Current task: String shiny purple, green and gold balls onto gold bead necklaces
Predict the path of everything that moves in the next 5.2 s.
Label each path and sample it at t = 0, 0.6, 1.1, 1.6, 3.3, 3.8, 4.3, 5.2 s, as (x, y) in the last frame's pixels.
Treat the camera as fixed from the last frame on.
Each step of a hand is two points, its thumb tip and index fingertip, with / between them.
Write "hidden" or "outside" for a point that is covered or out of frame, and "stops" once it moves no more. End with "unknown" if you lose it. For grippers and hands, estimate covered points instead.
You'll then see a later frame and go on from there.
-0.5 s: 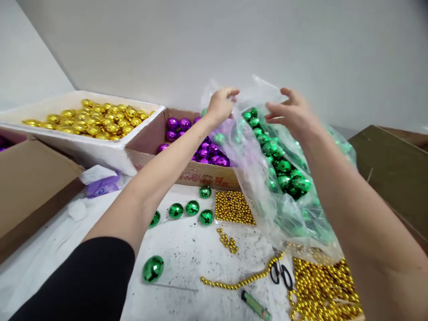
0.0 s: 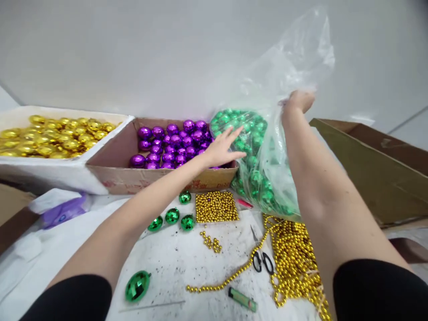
large clear bag of green balls: (261, 163) (274, 159) (266, 156) stops
left hand: (244, 155)/(246, 128) (226, 191)/(230, 177) (175, 158)/(178, 159) (193, 157)/(195, 151) (146, 203)/(137, 190) (141, 201)/(136, 193) (125, 207)/(124, 200) (135, 212)/(125, 201)

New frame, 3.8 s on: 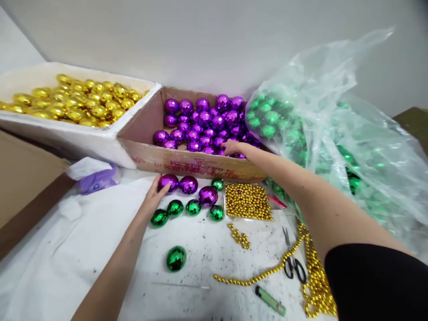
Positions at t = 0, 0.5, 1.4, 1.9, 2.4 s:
left hand: (170, 182)/(163, 171) (156, 188)/(152, 178) (165, 194)/(154, 179) (156, 195)/(153, 185) (156, 196)/(152, 184)

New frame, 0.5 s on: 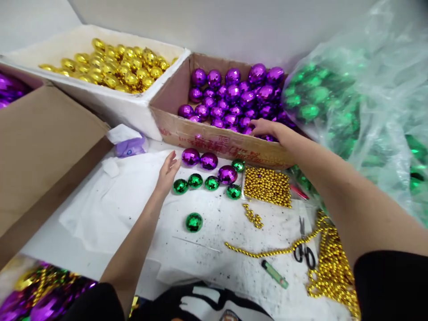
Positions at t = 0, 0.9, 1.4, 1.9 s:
left hand: (180, 159)/(175, 151) (187, 166)/(177, 152) (178, 167)/(175, 158) (178, 167)/(174, 157)
right hand: (248, 135)/(248, 125) (271, 124)/(264, 120) unknown

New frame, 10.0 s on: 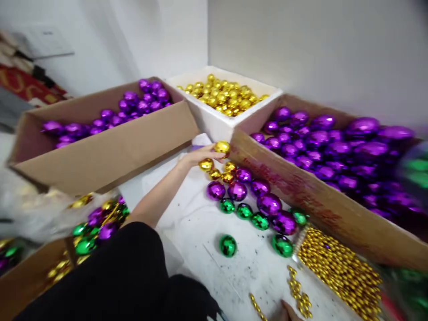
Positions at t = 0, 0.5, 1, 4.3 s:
shiny gold ball: (222, 148) (222, 154) (223, 160) (223, 160)
left hand: (225, 155)/(228, 149) (223, 162)/(228, 158) (225, 151)/(227, 152) (193, 168)/(194, 155)

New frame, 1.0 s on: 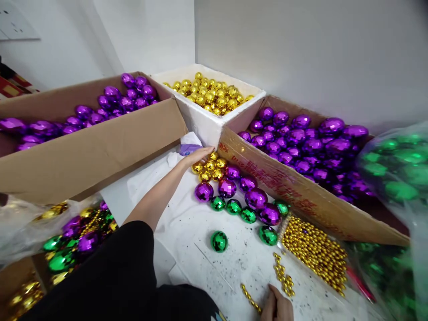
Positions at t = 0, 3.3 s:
left hand: (214, 147)/(216, 149) (183, 165)/(183, 152)

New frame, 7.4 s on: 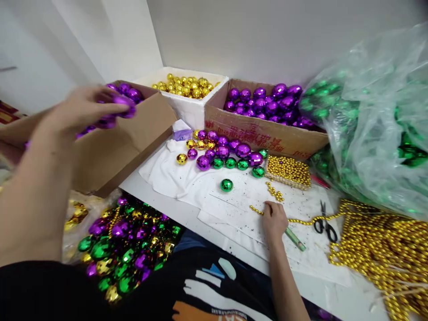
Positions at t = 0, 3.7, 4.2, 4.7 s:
handful of shiny purple balls: (119, 109) (207, 158) stops
left hand: (143, 111)/(139, 107) outside outside outside

